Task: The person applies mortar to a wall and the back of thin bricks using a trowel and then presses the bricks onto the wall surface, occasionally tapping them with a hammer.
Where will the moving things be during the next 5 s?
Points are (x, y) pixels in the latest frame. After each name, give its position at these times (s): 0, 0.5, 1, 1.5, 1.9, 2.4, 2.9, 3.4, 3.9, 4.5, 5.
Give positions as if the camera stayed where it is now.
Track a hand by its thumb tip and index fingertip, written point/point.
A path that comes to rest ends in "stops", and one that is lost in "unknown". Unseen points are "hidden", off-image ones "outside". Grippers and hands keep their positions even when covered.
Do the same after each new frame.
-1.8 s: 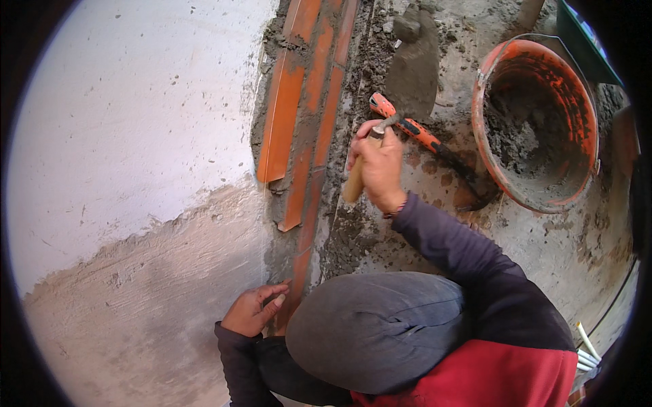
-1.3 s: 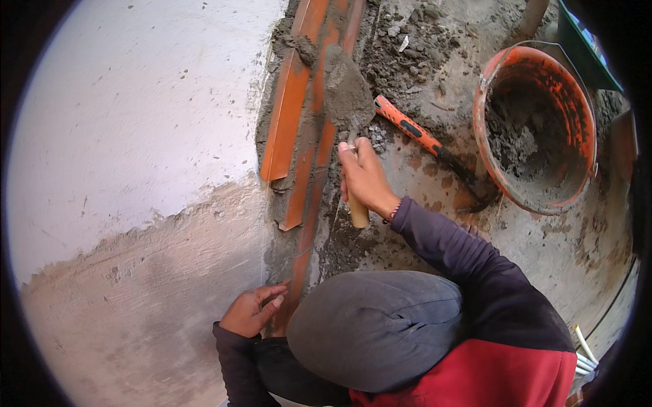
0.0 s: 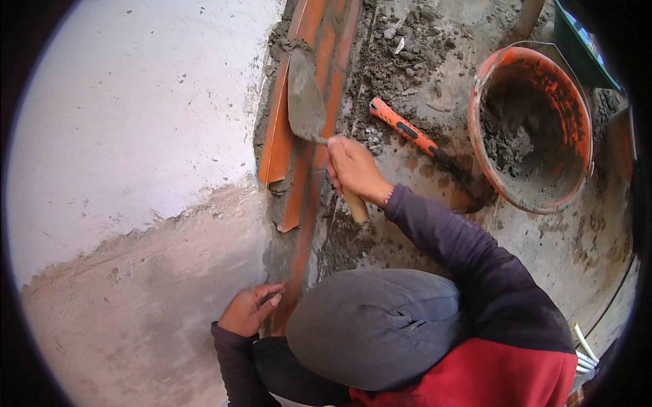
steel trowel with wooden handle: (310, 120) (333, 104) (325, 123) (599, 121) (470, 91) (326, 88) (324, 118) (569, 161) (348, 92) (336, 101) (328, 108)
left hand: (280, 298)/(282, 288) (278, 301)/(281, 288) (280, 304)/(283, 292) (295, 319)/(300, 297) (302, 314)/(308, 288) (291, 308)/(295, 288) (290, 307)/(292, 289) (300, 306)/(303, 282) (304, 293)/(309, 270) (295, 286)/(297, 272) (298, 279)/(298, 268)
right hand: (329, 142)/(332, 164) (326, 144)/(334, 142) (329, 169)/(332, 171) (573, 215)/(578, 191) (472, 165)/(465, 151) (313, 121)/(318, 129) (321, 165)/(324, 169) (561, 205)/(572, 186) (364, 127)/(368, 132) (345, 128)/(348, 133) (340, 138)/(341, 146)

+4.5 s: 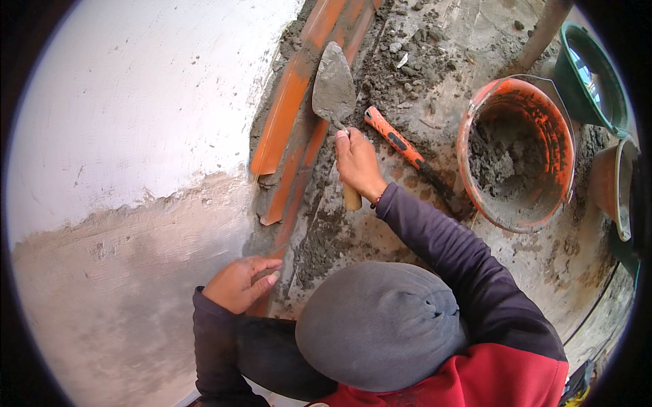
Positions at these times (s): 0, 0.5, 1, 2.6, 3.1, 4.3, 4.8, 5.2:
steel trowel with wooden handle: (335, 104) (326, 110) (323, 129) (335, 200) (413, 183) (369, 18) (356, 40) (349, 41)
left hand: (275, 278)/(278, 264) (279, 272)/(279, 261) (274, 285)/(275, 274) (246, 311)/(244, 291) (301, 346)/(306, 324) (257, 387)/(268, 386) (256, 381)/(268, 380) (258, 380)/(271, 379)
right hand: (340, 131)/(342, 136) (334, 140)/(333, 148) (334, 152)/(329, 168) (353, 228)/(352, 236) (443, 234)/(442, 228) (384, 26)/(416, 27) (380, 49)/(412, 60) (370, 45)/(398, 55)

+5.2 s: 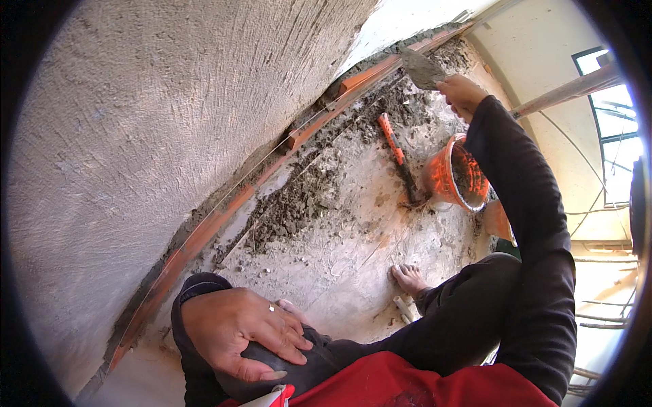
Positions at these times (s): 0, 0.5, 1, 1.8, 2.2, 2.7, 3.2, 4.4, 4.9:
steel trowel with wooden handle: (426, 74) (422, 88) (496, 132) (483, 175) (476, 178) (473, 178) (479, 212) hidden (398, 204)
left hand: (266, 374)/(302, 358) (301, 363)/(328, 340) (377, 325)/(394, 298) (384, 326)/(372, 322) (302, 398)/(294, 391) (242, 384)/(213, 389) (296, 283)/(281, 279) (260, 354)/(240, 356) (241, 318)/(240, 320)
right hand: (436, 84)/(443, 98) (445, 100)/(448, 110) (512, 173)/(504, 164) (509, 187)/(507, 186) (502, 177)/(501, 174) (494, 183)/(492, 179) (480, 239)/(482, 232) (446, 253)/(443, 256) (423, 231)/(419, 222)

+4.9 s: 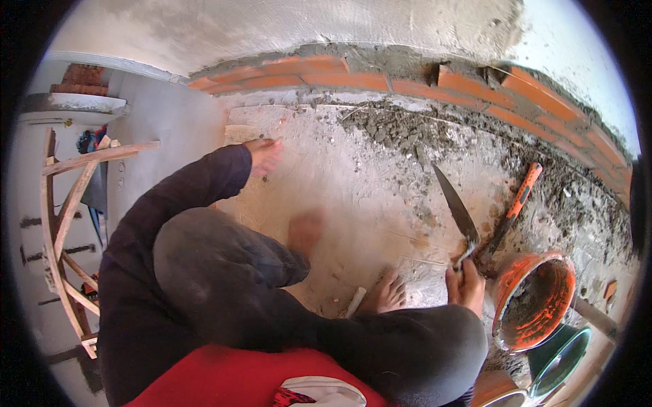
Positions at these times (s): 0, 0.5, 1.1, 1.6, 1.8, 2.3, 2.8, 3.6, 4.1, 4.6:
steel trowel with wooden handle: (465, 224) (420, 67) (376, 51) (415, 64) (413, 66) (393, 65) (387, 73) (390, 76) (402, 65) (395, 83)
left hand: (280, 139)/(281, 148) (297, 62)/(310, 74) (301, 60)/(313, 70) (301, 60)/(318, 70) (298, 60)/(316, 69) (303, 59)/(313, 68) (302, 60)/(310, 64) (300, 60)/(313, 67) (300, 57)/(313, 67) (302, 63)/(313, 69)
right hand: (451, 271)/(459, 263) (440, 112)/(446, 108) (391, 81)/(406, 81) (426, 98)/(439, 99) (424, 97)/(437, 97) (403, 99)/(418, 101) (397, 109)/(411, 110) (397, 112)/(413, 114) (412, 106)/(426, 106) (405, 123)/(420, 124)

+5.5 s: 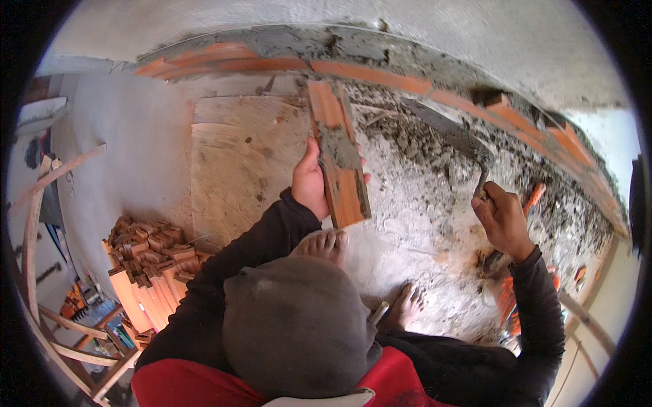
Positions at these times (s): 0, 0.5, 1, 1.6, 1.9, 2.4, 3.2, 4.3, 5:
steel trowel with wooden handle: (469, 144) (423, 267) (413, 254) (416, 257) (408, 253) (452, 232) (432, 231) (457, 244) (461, 234)
thin orange brick: (338, 153) (406, 228) (404, 241) (406, 242) (410, 247) (427, 256) (421, 251) (459, 235) (468, 238)
left hand: (306, 135)/(350, 136) (370, 164)/(414, 204) (360, 171)/(409, 221) (358, 170)/(409, 208) (363, 169)/(414, 202) (401, 202)/(417, 218) (399, 207)/(414, 220) (416, 211)/(413, 184) (420, 211)/(420, 182)
right hand: (475, 203)/(486, 204) (424, 301)/(432, 292) (416, 289)/(424, 284) (422, 289)/(428, 284) (423, 281)/(429, 278) (436, 271)/(438, 273) (426, 270)/(427, 273) (442, 290)/(441, 288) (442, 272)/(445, 274)

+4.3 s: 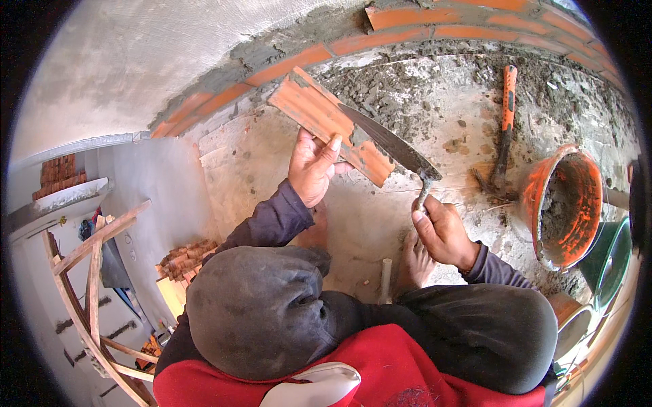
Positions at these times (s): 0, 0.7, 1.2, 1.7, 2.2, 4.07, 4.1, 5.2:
steel trowel with wooden handle: (411, 160) (413, 148) (412, 145) (329, 27) (312, 38) (277, 43) (281, 42) (297, 49)
thin orange brick: (331, 126) (327, 121) (288, 140) (238, 169) (231, 174) stops
left hand: (335, 140)/(329, 121) (336, 137)/(328, 115) (304, 141)/(301, 135) (243, 169)/(246, 168) (226, 187)/(223, 189) stops
right hand: (413, 216)/(421, 218) (408, 196)/(421, 201) (424, 196)/(435, 194) (354, 50)/(366, 43) (329, 62)/(339, 52) (290, 65)/(310, 56) (295, 62)/(315, 53) (314, 65)/(337, 58)

